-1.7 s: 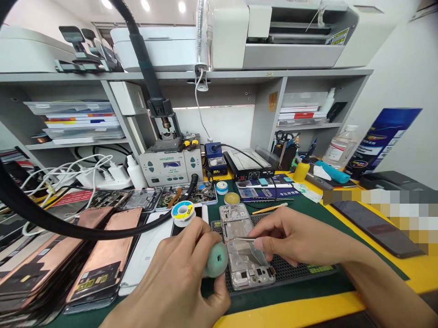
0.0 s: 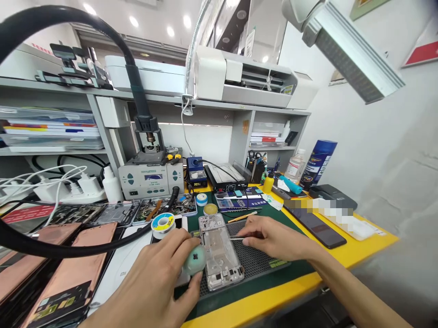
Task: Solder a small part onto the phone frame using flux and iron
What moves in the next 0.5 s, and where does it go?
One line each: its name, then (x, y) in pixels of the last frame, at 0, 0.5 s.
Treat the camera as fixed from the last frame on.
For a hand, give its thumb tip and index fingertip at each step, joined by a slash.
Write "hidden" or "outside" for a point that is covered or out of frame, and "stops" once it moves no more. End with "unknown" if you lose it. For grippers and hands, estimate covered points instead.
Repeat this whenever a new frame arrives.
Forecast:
metal tweezers: (240, 239) (228, 228)
right hand: (242, 241)/(236, 241) (240, 234)/(229, 227)

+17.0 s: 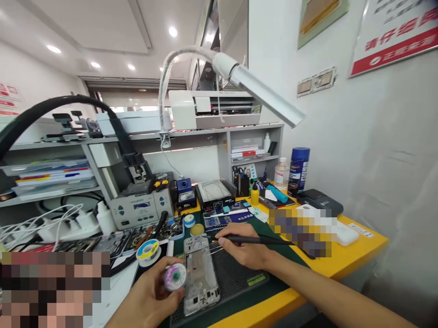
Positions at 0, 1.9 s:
black soldering iron: (248, 240) (236, 256)
right hand: (217, 240)/(217, 240) (227, 272)/(220, 270)

